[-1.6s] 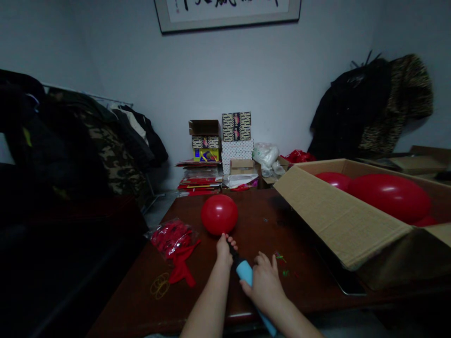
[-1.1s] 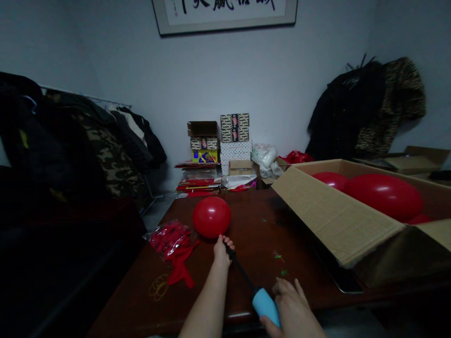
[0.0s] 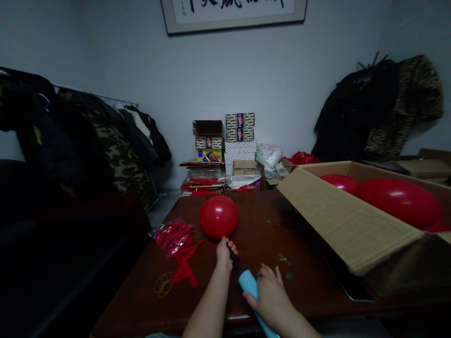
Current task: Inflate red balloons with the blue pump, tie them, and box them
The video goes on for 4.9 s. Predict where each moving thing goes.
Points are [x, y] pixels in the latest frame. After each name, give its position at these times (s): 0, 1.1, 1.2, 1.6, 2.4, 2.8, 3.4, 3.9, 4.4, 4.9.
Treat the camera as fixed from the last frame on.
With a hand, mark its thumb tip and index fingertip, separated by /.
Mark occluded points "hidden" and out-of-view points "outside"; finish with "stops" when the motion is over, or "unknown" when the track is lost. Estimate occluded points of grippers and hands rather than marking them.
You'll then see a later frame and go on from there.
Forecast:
blue hand pump: [258, 300] [259, 295] [256, 293] [261, 304] [274, 310] [257, 287] [250, 280] [267, 300] [272, 308] [264, 298]
left hand: [225, 235]/[227, 242] [230, 240]/[231, 245] [230, 240]/[231, 245] [231, 238]/[233, 245] [231, 233]/[232, 238] [231, 233]/[233, 238] [224, 231]/[227, 237] [224, 232]/[225, 236] [219, 229]/[220, 233] [221, 231]/[223, 236]
right hand: [247, 291]/[254, 281] [247, 282]/[255, 270] [246, 279]/[253, 268] [253, 293]/[261, 283] [267, 304]/[273, 292] [247, 273]/[253, 265] [251, 293]/[260, 282] [280, 334]/[284, 312] [297, 325]/[290, 321] [278, 327]/[279, 304]

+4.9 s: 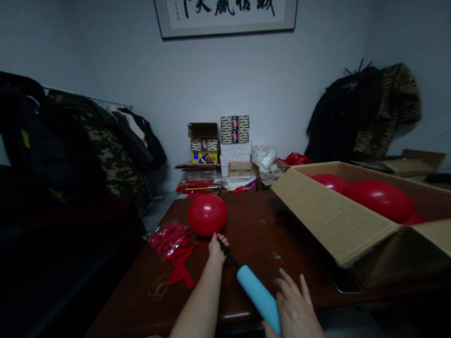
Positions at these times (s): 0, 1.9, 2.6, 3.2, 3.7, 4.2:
blue hand pump: [258, 295] [264, 307] [253, 286] [247, 278] [268, 308] hidden
right hand: [271, 322]/[273, 300] [293, 321]/[285, 325] [260, 309]/[266, 294] [252, 290]/[258, 282] [288, 326]/[283, 325] unknown

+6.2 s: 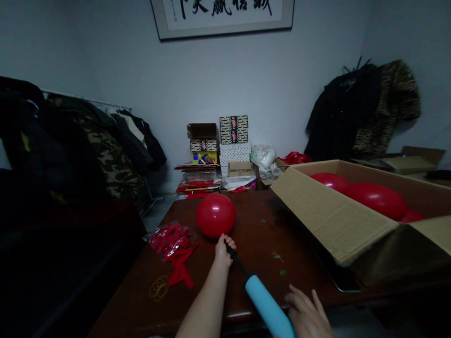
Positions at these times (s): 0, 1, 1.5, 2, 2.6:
blue hand pump: [266, 305] [248, 283] [269, 315] [270, 313] [253, 287]
right hand: [282, 332]/[283, 321] [254, 294]/[259, 284] [287, 332]/[282, 321] [289, 333]/[284, 327] [260, 301]/[264, 290]

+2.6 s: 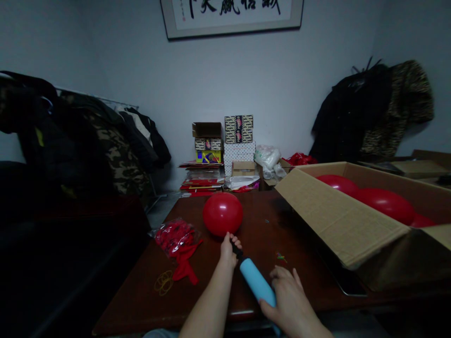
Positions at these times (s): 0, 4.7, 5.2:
blue hand pump: [258, 285] [282, 315] [272, 304]
right hand: [265, 300]/[269, 289] [294, 329]/[291, 322] [275, 319]/[279, 306]

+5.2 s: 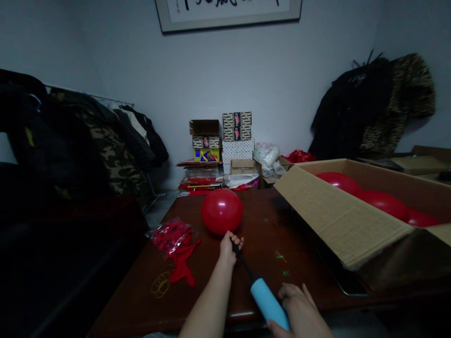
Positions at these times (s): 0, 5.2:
blue hand pump: [271, 307] [277, 318]
right hand: [274, 324]/[278, 309] [285, 337]/[285, 325]

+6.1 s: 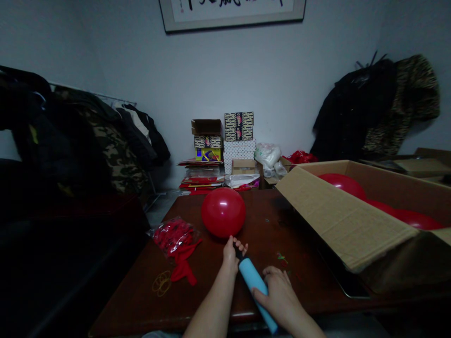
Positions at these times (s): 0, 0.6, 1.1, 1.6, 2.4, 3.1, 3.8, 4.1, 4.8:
inflated red balloon: [223, 212] [220, 212] [219, 212] [224, 213] [228, 215] [226, 214] [219, 209] [208, 212] [222, 212]
blue hand pump: [256, 288] [267, 303] [278, 316] [265, 300] [260, 296] [261, 296] [253, 294] [253, 284] [249, 285]
left hand: [233, 235]/[234, 242] [227, 236]/[229, 241] [230, 234]/[231, 240] [233, 236]/[234, 242] [238, 237]/[239, 246] [236, 233]/[238, 242] [217, 227]/[220, 234] [219, 229]/[221, 237] [222, 229]/[228, 237]

